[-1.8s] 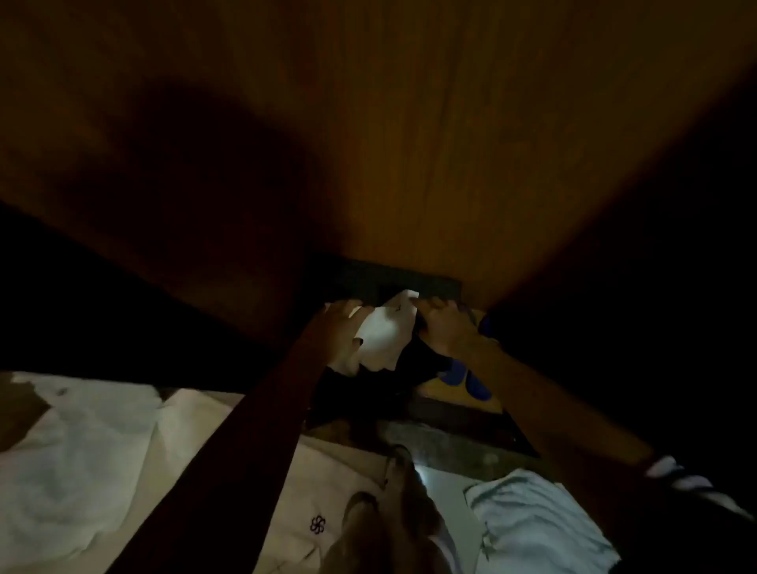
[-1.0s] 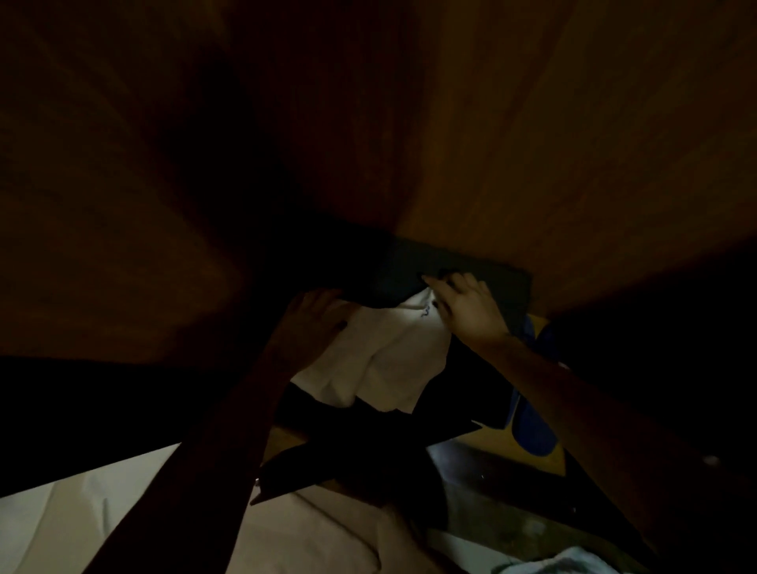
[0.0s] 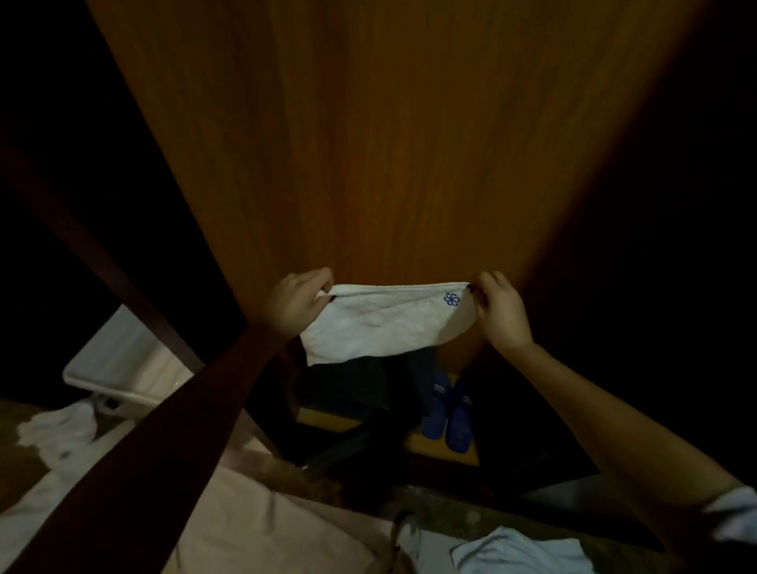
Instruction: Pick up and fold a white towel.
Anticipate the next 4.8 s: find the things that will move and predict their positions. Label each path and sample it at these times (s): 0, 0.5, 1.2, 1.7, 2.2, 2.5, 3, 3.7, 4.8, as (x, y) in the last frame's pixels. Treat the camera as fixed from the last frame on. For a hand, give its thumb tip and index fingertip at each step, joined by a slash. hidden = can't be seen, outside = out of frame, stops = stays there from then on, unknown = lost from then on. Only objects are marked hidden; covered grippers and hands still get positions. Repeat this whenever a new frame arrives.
small white towel with blue flower: (390, 320) (518, 262) hidden hidden hidden hidden hidden hidden hidden
left hand: (323, 295)/(324, 295) (348, 123)/(375, 123) unknown
right hand: (477, 295)/(475, 289) outside unknown

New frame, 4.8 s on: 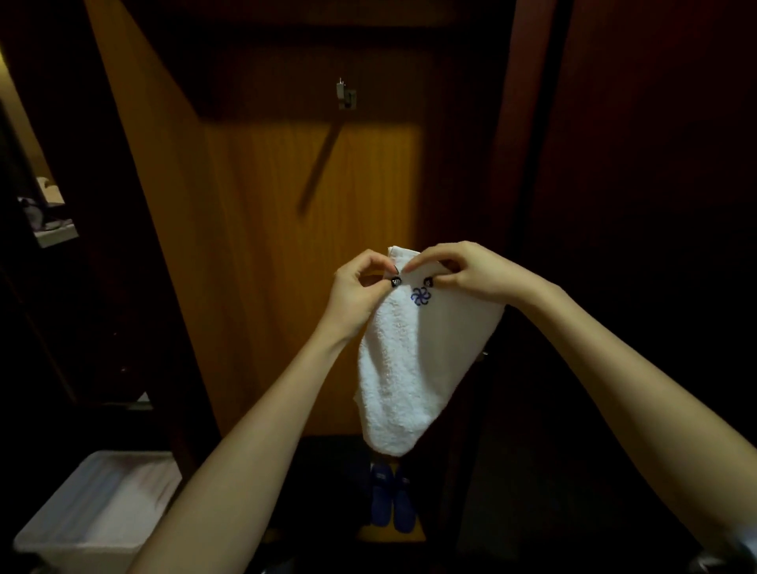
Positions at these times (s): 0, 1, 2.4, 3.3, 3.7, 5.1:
small white towel with blue flower: (416, 349) (449, 305) (452, 293) (438, 265) (390, 176) (349, 92)
left hand: (397, 283)/(395, 272) (353, 334)/(369, 327) (326, 299)/(339, 267) (329, 270)/(358, 271) (295, 198)/(306, 178) (310, 121)/(314, 113)
right hand: (431, 280)/(402, 271) (513, 237)/(492, 227) (558, 237)/(539, 244) (532, 230)/(516, 221) (474, 164)/(470, 152) (395, 122)/(395, 115)

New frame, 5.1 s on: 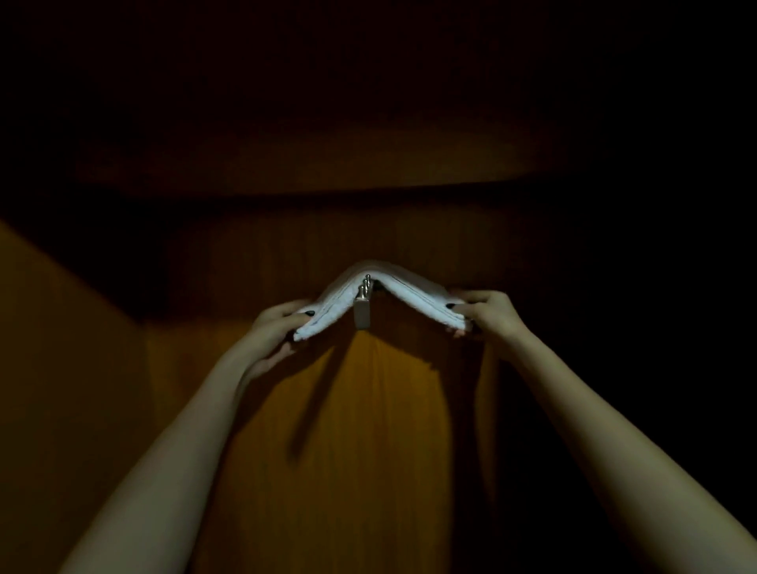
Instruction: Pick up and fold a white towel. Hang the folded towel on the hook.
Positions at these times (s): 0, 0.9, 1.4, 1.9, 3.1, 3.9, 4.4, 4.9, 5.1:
small white towel with blue flower: (376, 279) (397, 338) stops
left hand: (312, 322)/(319, 308) (343, 409)/(339, 369) outside unknown
right hand: (455, 314)/(451, 300) (441, 418)/(440, 365) outside unknown

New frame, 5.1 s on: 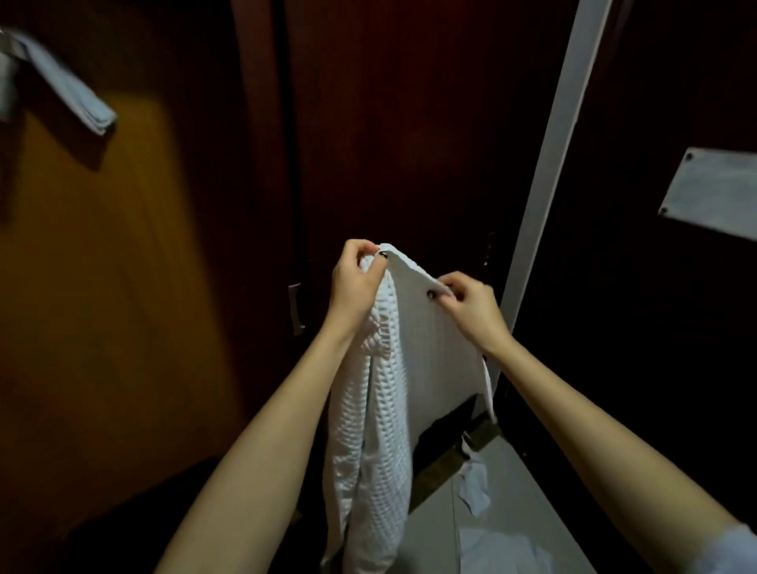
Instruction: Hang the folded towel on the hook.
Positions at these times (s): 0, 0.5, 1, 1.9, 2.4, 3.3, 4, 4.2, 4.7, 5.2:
white waffle-textured towel: (390, 402) (334, 410) (296, 424) (295, 413) (320, 404) (327, 412) (246, 447) (239, 436) (227, 422) (270, 419)
left hand: (380, 253)/(376, 250) (237, 257)/(240, 258) (261, 275)/(262, 274) (240, 343)/(246, 325) (304, 350)/(289, 329) (275, 303)/(278, 303) (169, 300)/(165, 296) (138, 303)/(134, 296) (95, 307)/(88, 299) (115, 328)/(133, 314)
right hand: (436, 293)/(432, 287) (411, 275)/(411, 281) (280, 299)/(263, 269) (288, 279)/(282, 279) (317, 281)/(312, 279) (329, 287)/(322, 281) (305, 333)/(314, 323) (304, 319)/(324, 313) (288, 310)/(302, 315) (292, 251)/(287, 249)

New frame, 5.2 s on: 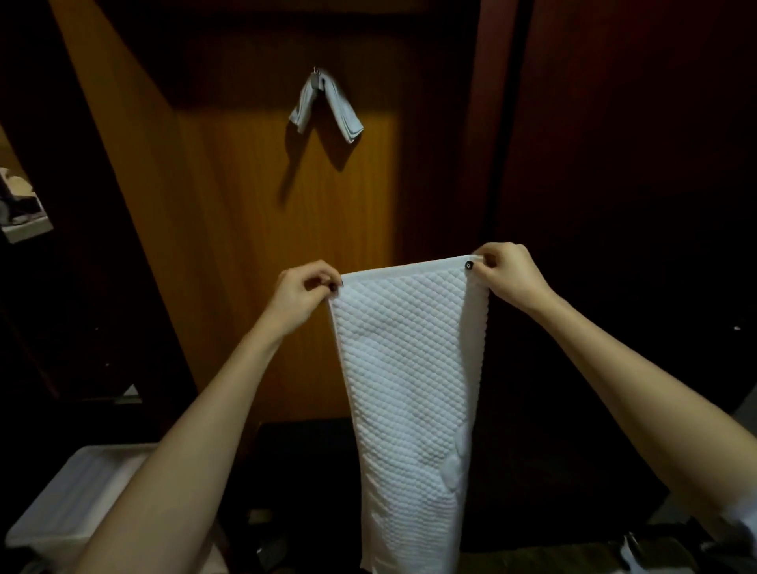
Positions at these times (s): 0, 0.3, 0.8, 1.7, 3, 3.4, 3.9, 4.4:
white waffle-textured towel: (410, 408) (424, 412) (405, 422) (415, 451) (383, 312) (370, 261) (361, 241) (363, 248)
left hand: (325, 290)/(339, 283) (344, 307)/(361, 309) (405, 308)/(402, 295) (396, 310)/(388, 295) (357, 235)/(360, 215) (368, 173)/(367, 149) (349, 138)/(349, 114) (358, 245)/(329, 218)
right hand: (473, 260)/(469, 257) (474, 289)/(473, 288) (434, 326)/(432, 313) (402, 318)/(411, 315) (385, 200)/(396, 164) (389, 212)/(392, 188) (363, 201)/(363, 175) (368, 186)/(365, 173)

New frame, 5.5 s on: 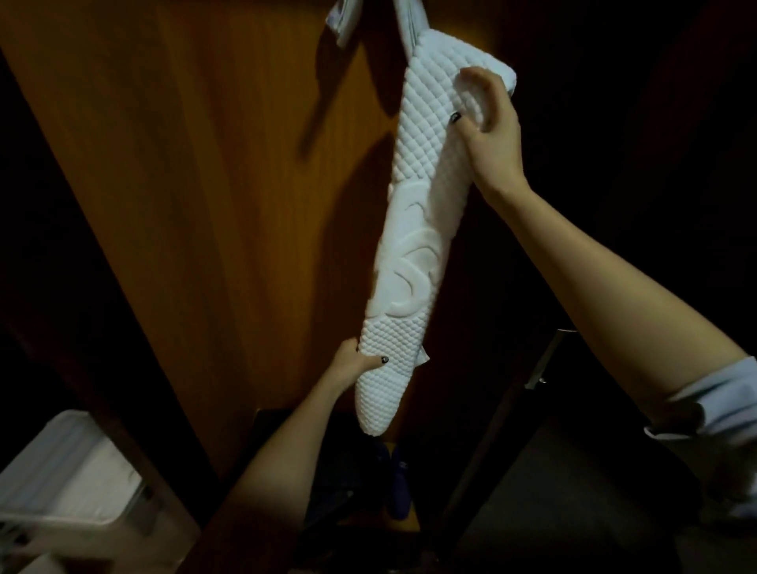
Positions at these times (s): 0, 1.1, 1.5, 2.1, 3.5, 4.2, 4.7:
white waffle-textured towel: (416, 231) (405, 248) (411, 277) (400, 241) (381, 218) (399, 262) (387, 285)
left hand: (388, 361)/(382, 344) (259, 319)/(252, 309) (288, 273)/(298, 254) (270, 285)/(262, 251) (238, 309)/(236, 309) (352, 173)/(332, 159) (365, 167)/(367, 161)
right hand: (462, 130)/(457, 86) (512, 144)/(536, 110) (483, 181)/(475, 145) (536, 166)/(546, 148) (498, 138)/(515, 109) (404, 172)/(403, 108) (405, 168)/(419, 99)

